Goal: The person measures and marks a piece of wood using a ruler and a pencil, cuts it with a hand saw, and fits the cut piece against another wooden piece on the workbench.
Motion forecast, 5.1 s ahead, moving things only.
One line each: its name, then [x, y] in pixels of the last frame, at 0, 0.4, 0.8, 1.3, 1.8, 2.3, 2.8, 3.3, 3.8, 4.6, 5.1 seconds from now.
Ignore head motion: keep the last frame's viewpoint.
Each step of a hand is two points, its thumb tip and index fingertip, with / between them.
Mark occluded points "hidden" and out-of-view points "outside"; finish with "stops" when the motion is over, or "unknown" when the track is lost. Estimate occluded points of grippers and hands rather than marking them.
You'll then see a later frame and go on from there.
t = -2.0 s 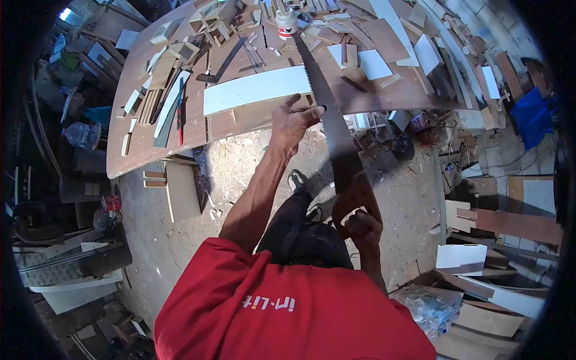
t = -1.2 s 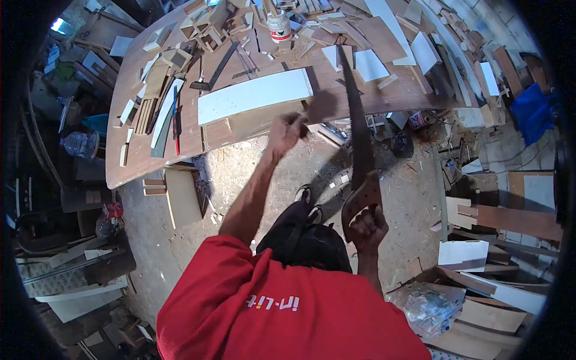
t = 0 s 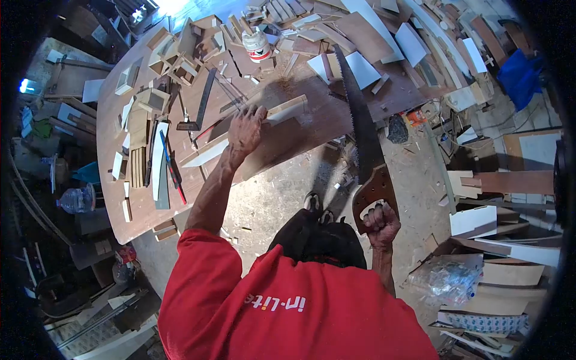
hand saw with wooden handle: [368, 148] [355, 151] [343, 155] [338, 156] [336, 156] [336, 157] [338, 161] [334, 159] [333, 155] [334, 164] [333, 160]
long white-faced board: [245, 131] [246, 132] [240, 122] [242, 117] [247, 122] [246, 125] [247, 129] stops
left hand: [265, 123]/[263, 114] [270, 124]/[262, 116] [269, 108]/[261, 94] [276, 94]/[262, 85] [278, 99]/[262, 88] [288, 104]/[278, 89] [289, 108]/[279, 92] [290, 113]/[282, 93] [290, 110]/[284, 92] stops
right hand: [390, 202]/[385, 218] [377, 210]/[375, 221] [362, 217]/[365, 201] [355, 210]/[363, 188] [352, 203]/[359, 182] [354, 202]/[359, 180] [357, 205]/[363, 184] [352, 205]/[357, 183] [353, 202]/[355, 181] [356, 213]/[357, 188] [352, 205]/[354, 183]

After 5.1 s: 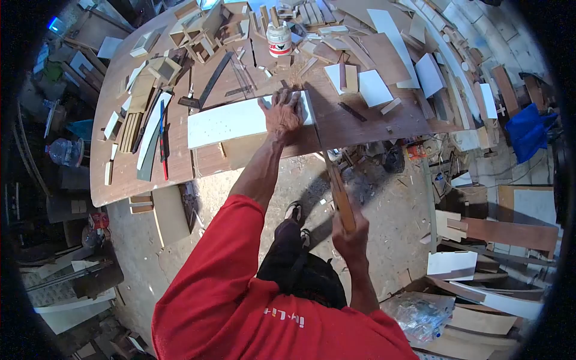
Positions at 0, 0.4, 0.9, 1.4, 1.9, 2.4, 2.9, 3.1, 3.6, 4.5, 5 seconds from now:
hand saw with wooden handle: [329, 166] [332, 175] [328, 165] [328, 167] [332, 181] [329, 172] [328, 168] [332, 183] [329, 176] [330, 188] [326, 172]
right hand: [339, 217]/[346, 194] [344, 233]/[349, 209] [339, 214]/[343, 193] [340, 212]/[343, 191] [344, 233]/[350, 209] [337, 223]/[339, 212] [339, 222]/[342, 202] [343, 241]/[346, 222] [340, 238]/[343, 220] [342, 246]/[345, 229] [336, 227]/[340, 211]

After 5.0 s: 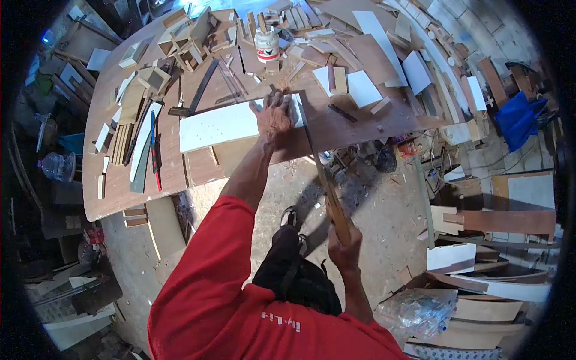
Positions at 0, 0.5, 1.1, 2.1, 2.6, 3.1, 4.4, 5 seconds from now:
hand saw with wooden handle: [321, 174] [324, 174] [324, 176] [326, 192] [323, 178] [326, 190] [351, 186] [365, 89]
long white-faced board: [240, 121] [240, 122] [241, 122] [241, 121] [242, 121] [241, 121] [242, 119] [236, 103]
left hand: [289, 106]/[286, 94] [290, 110]/[288, 97] [291, 110]/[287, 97] [290, 109]/[288, 96] [289, 105]/[287, 92] [290, 112]/[286, 98] [289, 107]/[287, 92] [281, 118]/[273, 67]
right hand: [334, 228]/[337, 211] [336, 231]/[340, 215] [333, 235]/[334, 220] [338, 242]/[341, 224] [332, 228]/[333, 218] [337, 247]/[343, 229] [355, 246]/[364, 226] [368, 136]/[376, 118]

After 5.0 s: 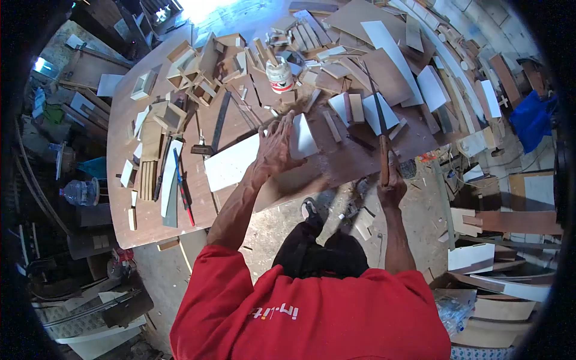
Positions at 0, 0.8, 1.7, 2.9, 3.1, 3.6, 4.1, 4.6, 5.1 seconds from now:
hand saw with wooden handle: [382, 126] [374, 113] [373, 108] stops
long white-faced board: [258, 153] [215, 138] [277, 123] [257, 151] [261, 152] [249, 162] [255, 171] [258, 172] [257, 178]
narrow wooden offcut strip: [331, 127] [331, 127] [331, 127] [331, 127] [331, 125] [332, 121] [330, 126] [332, 104] [268, 109]
left hand: [303, 163]/[290, 113] [212, 107]/[207, 82] [275, 92]/[256, 81] [283, 141]/[277, 124] [280, 146]/[280, 121] [276, 150]/[276, 140] [285, 158]/[286, 151] [290, 159]/[289, 155] [295, 168]/[293, 163]
right hand: [386, 170]/[393, 153] [373, 160]/[381, 138] [301, 123]/[301, 109] [315, 121]/[313, 99] [305, 118]/[300, 106] [340, 131]/[344, 133] [335, 133]/[331, 134] [337, 107]/[340, 109] [270, 119]/[273, 117]

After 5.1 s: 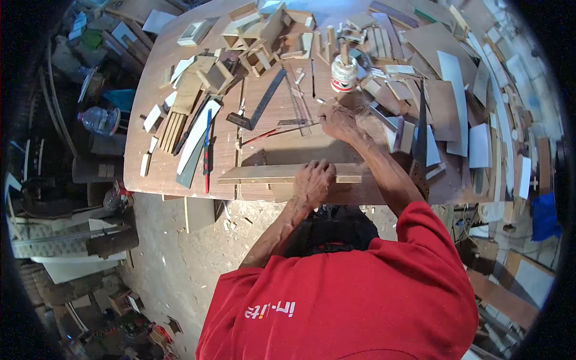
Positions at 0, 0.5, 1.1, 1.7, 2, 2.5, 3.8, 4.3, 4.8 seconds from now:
hand saw with wooden handle: [421, 144] [421, 144] [422, 147] [440, 140] [441, 129] stops
long white-faced board: [291, 175] [293, 171] [296, 167] [297, 168] [296, 167] [295, 169] [299, 182] [298, 177] [305, 175]
narrow wooden offcut strip: [322, 104] [348, 112] [382, 123] stops
small wooden sanding block: [405, 137] [405, 137] [405, 137] [405, 137] [405, 137] [405, 132] [369, 173] [357, 175] [375, 154]
left hand: [331, 178]/[331, 173] [330, 172]/[330, 168] [331, 167]/[331, 164] [332, 166]/[332, 163] [331, 167]/[331, 163] [332, 172]/[331, 165] [334, 186]/[336, 180] [334, 178]/[332, 174] [342, 173]/[344, 160]
right hand: [321, 117]/[324, 116] [368, 114]/[370, 116] [405, 202]/[416, 196] [422, 195]/[433, 185] [430, 174]/[439, 165] [393, 142]/[413, 130] [378, 183]/[377, 168] [361, 176]/[361, 168] [383, 157]/[398, 148]

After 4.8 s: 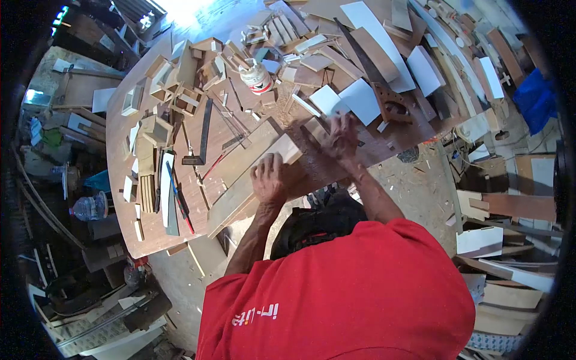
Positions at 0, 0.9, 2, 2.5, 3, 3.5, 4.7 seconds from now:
small white rectangular panel: [328, 102] [304, 116] [292, 151] [288, 152] [286, 153] [287, 154] [293, 145]
left hand: [283, 167]/[278, 154] [282, 169]/[270, 152] [298, 168]/[271, 139] [297, 168]/[275, 136] [298, 168]/[275, 135] [297, 170]/[274, 137] [296, 166]/[284, 147]
right hand: [319, 132]/[330, 116] [304, 129]/[307, 115] [300, 159]/[305, 144] [302, 157]/[304, 144] [309, 160]/[307, 147] [312, 162]/[308, 150] [334, 118]/[336, 117]

